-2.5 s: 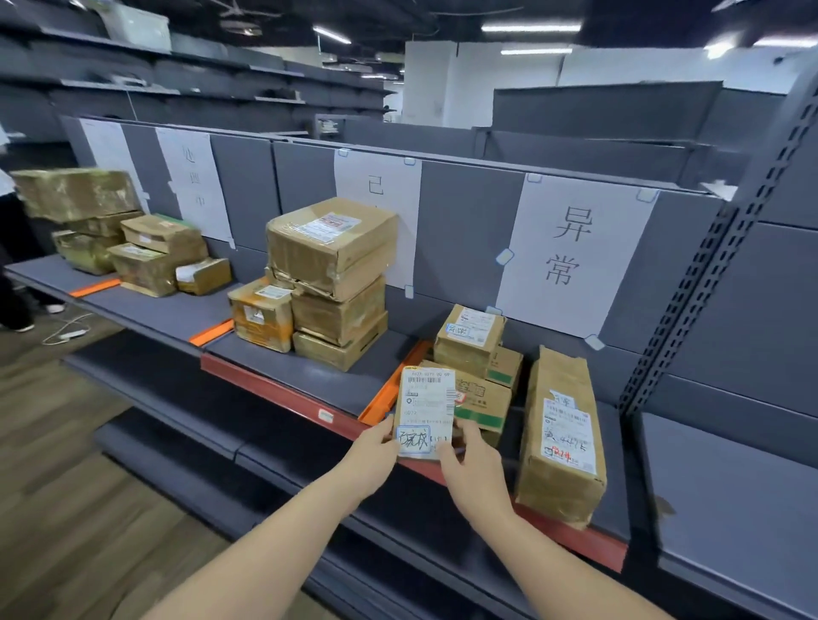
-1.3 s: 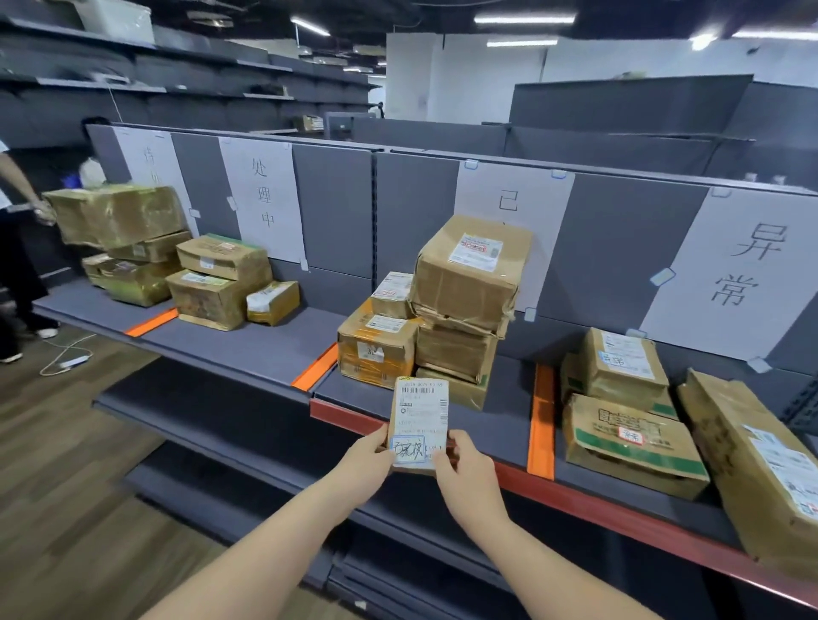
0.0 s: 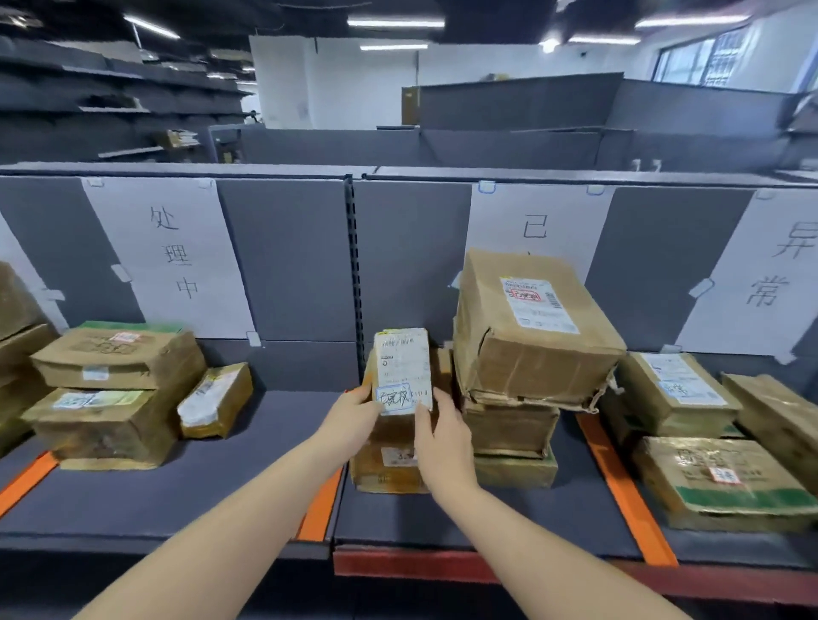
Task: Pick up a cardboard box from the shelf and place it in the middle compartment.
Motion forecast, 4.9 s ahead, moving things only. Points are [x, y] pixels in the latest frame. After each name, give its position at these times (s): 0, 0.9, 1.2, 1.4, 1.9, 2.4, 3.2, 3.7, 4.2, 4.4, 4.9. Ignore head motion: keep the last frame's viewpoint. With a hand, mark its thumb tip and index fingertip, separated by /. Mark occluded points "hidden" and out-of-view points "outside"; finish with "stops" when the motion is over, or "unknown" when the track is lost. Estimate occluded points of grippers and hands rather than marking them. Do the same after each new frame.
small cardboard box with white label: [403, 372] [413, 338] [412, 338] [413, 336] [412, 338] [412, 338] [412, 338] hidden hidden hidden hidden
left hand: [382, 404]/[393, 384] [395, 363]/[404, 341] [396, 363]/[405, 341] [396, 360]/[404, 338] [392, 383]/[397, 367] [432, 451]/[418, 423] outside outside outside outside outside
right hand: [422, 401]/[429, 384] [434, 351]/[434, 342] [435, 350]/[434, 341] [437, 347]/[439, 336] [435, 373]/[443, 359] [481, 440]/[479, 426] outside outside outside outside outside

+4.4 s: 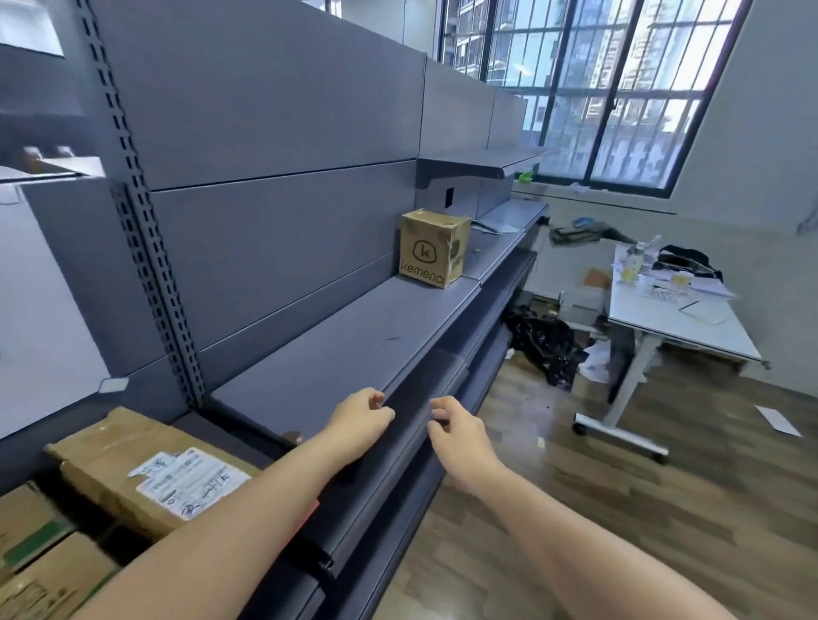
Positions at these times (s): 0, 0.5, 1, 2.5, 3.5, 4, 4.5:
brown Kemenci cardboard box: [433, 248] [433, 248] [433, 248] [440, 246] [434, 244] [422, 260] [415, 284]
left hand: [389, 409]/[384, 393] [446, 348]/[436, 339] [445, 300]/[437, 295] [445, 217]/[423, 224] [438, 233]/[420, 230] [424, 235]/[400, 251] [419, 246]/[429, 276]
right hand: [436, 417]/[430, 399] [482, 350]/[474, 336] [472, 305]/[468, 296] [463, 214]/[469, 211] [457, 218]/[459, 214] [443, 229]/[443, 222] [428, 278]/[421, 273]

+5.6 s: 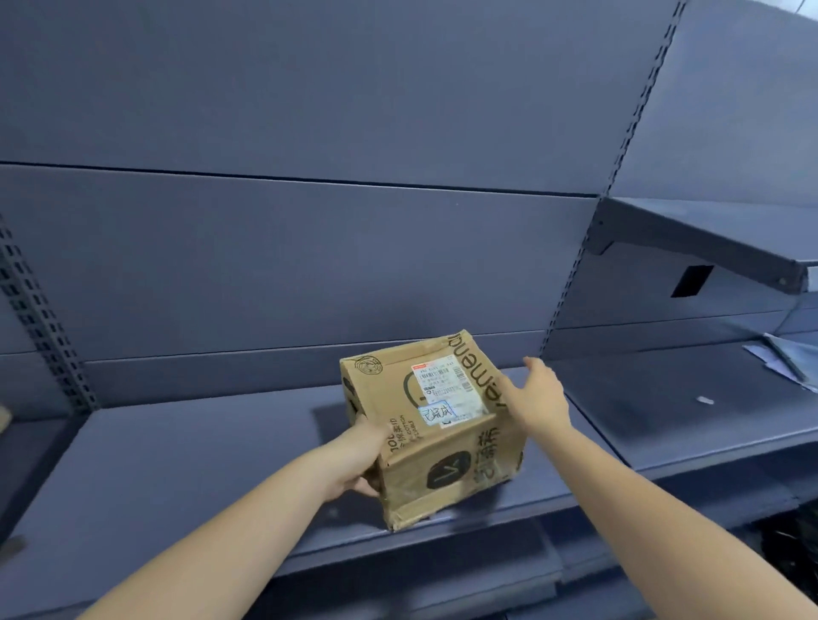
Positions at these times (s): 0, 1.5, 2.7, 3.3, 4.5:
brown Kemenci cardboard box: [435, 426] [387, 408] [80, 466] outside hidden
left hand: [388, 421]/[398, 425] [356, 442]/[325, 407] outside outside unknown
right hand: [497, 371]/[525, 357] [439, 423]/[445, 396] [153, 492]/[194, 448] outside/[51, 499] unknown

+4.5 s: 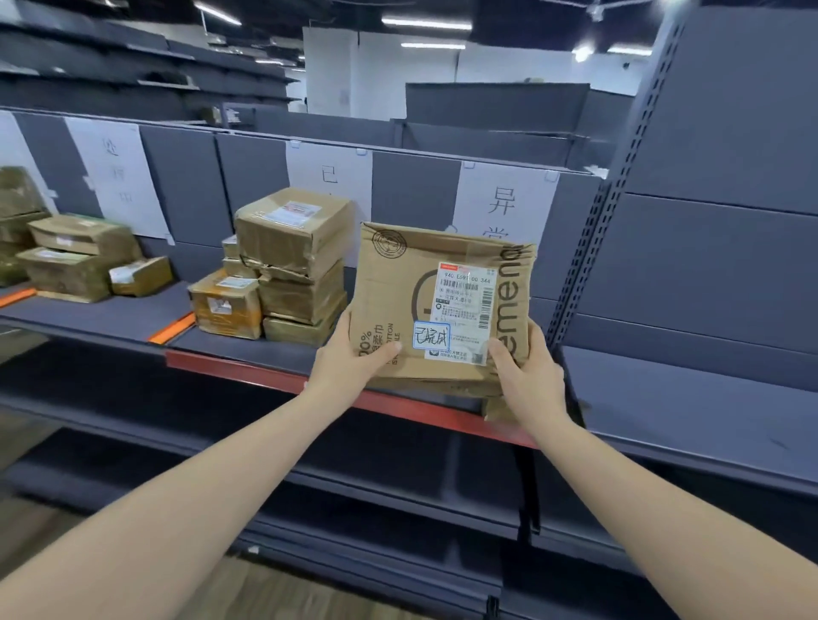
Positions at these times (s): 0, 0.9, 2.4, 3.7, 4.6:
brown Kemenci cardboard box: [442, 308] [391, 228] [166, 138] [196, 202] [204, 208]
left hand: [400, 343]/[367, 303] [355, 250]/[330, 225] [108, 97]/[124, 112] [149, 175]/[166, 191] [165, 193]/[179, 206]
right hand: [496, 339]/[517, 312] [432, 247]/[449, 233] [220, 108]/[226, 128] [230, 188]/[244, 193] [221, 188]/[248, 197]

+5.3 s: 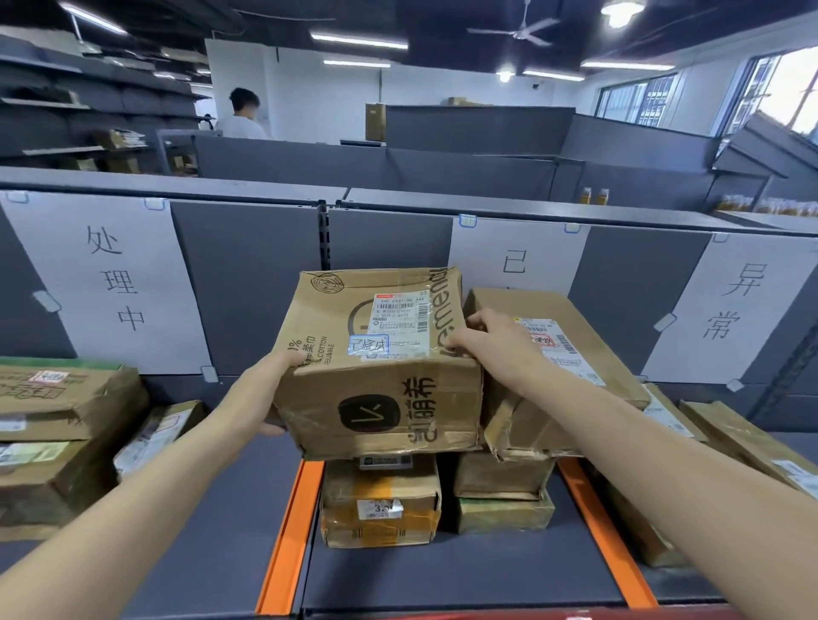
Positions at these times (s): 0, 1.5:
right hand: [435, 336]/[452, 327] [450, 319]/[464, 322]

